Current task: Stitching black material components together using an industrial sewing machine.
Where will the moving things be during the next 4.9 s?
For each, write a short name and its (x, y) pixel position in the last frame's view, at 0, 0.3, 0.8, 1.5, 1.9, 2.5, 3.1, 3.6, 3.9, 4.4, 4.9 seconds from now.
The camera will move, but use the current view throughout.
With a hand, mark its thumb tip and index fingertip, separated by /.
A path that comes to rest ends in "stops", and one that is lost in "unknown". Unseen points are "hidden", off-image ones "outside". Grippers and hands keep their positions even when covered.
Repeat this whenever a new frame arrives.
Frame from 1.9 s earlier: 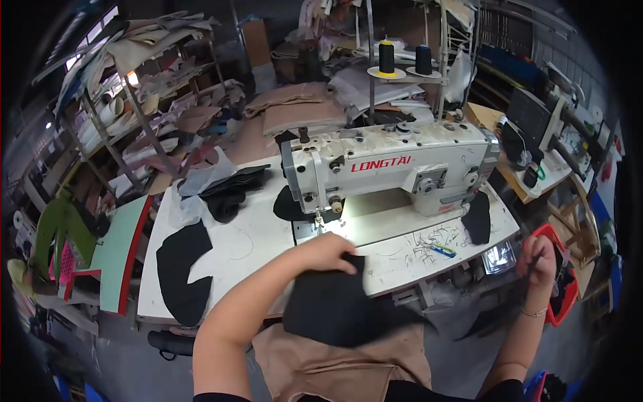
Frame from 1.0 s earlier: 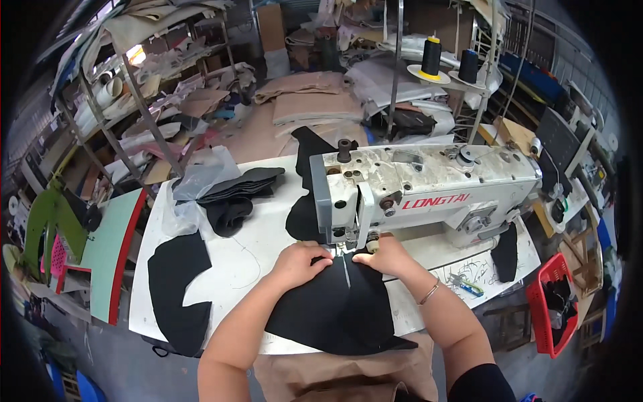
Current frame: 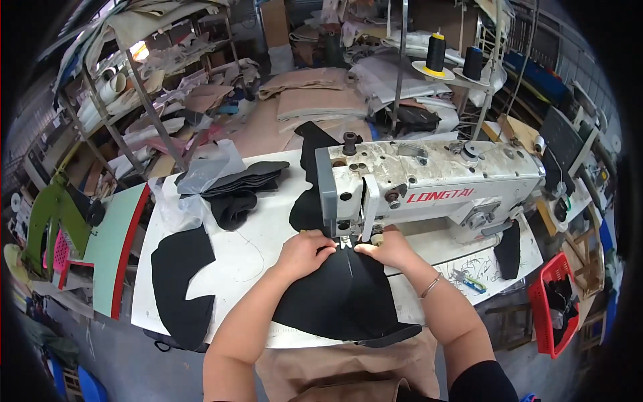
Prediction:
black fabric panel: (340, 293) (339, 291) (337, 287) (339, 288) (339, 287) (336, 285) (332, 284) stops
left hand: (331, 251)/(331, 246) (332, 250)/(332, 245) (332, 246)/(330, 241) (335, 247)/(334, 243) (335, 248)/(335, 244) (367, 339)/(365, 324) (345, 332)/(356, 316) (358, 330)/(371, 310) (359, 334)/(363, 320) (355, 335)/(368, 317) (354, 338)/(365, 320)
right hand: (354, 248)/(378, 242) (353, 247)/(374, 237) (431, 247)/(438, 236) (465, 249)/(481, 234) (465, 250)/(482, 235) (381, 293)/(362, 281) (385, 259)/(382, 249) (386, 260)/(376, 250) (382, 308)/(368, 293) (387, 319)/(371, 302) (382, 320)/(375, 312)

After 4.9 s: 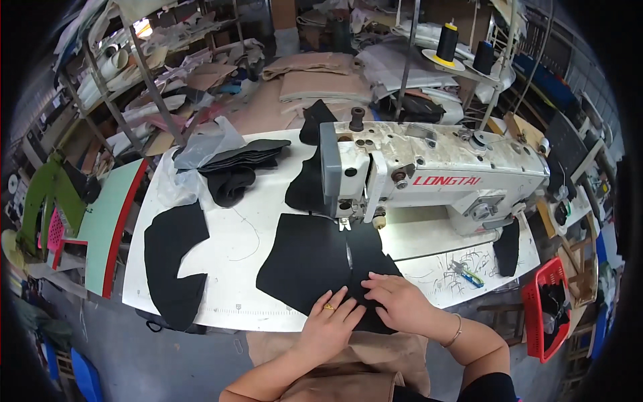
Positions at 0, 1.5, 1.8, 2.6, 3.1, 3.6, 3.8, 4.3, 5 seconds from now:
black fabric panel: (325, 267) (324, 263) (325, 260) (322, 244) (321, 237) (318, 237) (318, 235) (316, 223) (316, 220)
left hand: (348, 324)/(360, 307) (357, 321)/(373, 304) (354, 323)/(371, 306) (350, 298)/(367, 283) (337, 293)/(352, 276) (328, 290)/(337, 279) (330, 292)/(344, 277) (328, 276)/(343, 264) (330, 277)/(343, 263)
right hand: (377, 308)/(371, 299) (376, 279)/(370, 271) (368, 293)/(361, 284) (366, 266)/(356, 257) (371, 255)/(362, 251) (372, 256)/(364, 248) (368, 262)/(359, 254) (365, 249)/(361, 245) (363, 248)/(354, 246)

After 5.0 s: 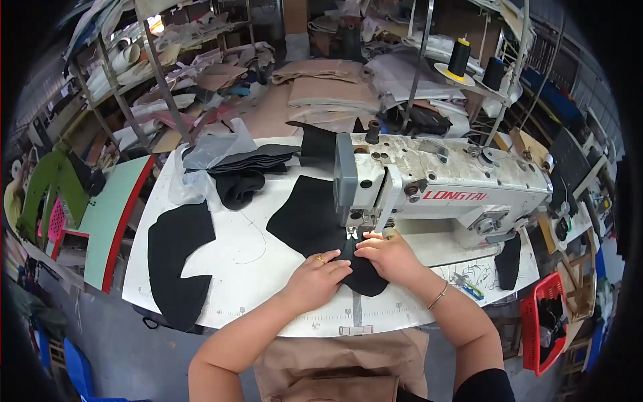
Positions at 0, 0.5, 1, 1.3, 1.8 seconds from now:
black fabric panel: (323, 227) (323, 220) (324, 215) stops
left hand: (335, 284)/(348, 270) (332, 275)/(345, 263) (329, 263)/(340, 255) (325, 258)/(339, 247) (323, 257)/(340, 246)
right hand: (369, 257)/(360, 254) (375, 255)/(362, 247) (375, 251)/(362, 244) (374, 247)/(368, 242) (384, 251)/(372, 242)

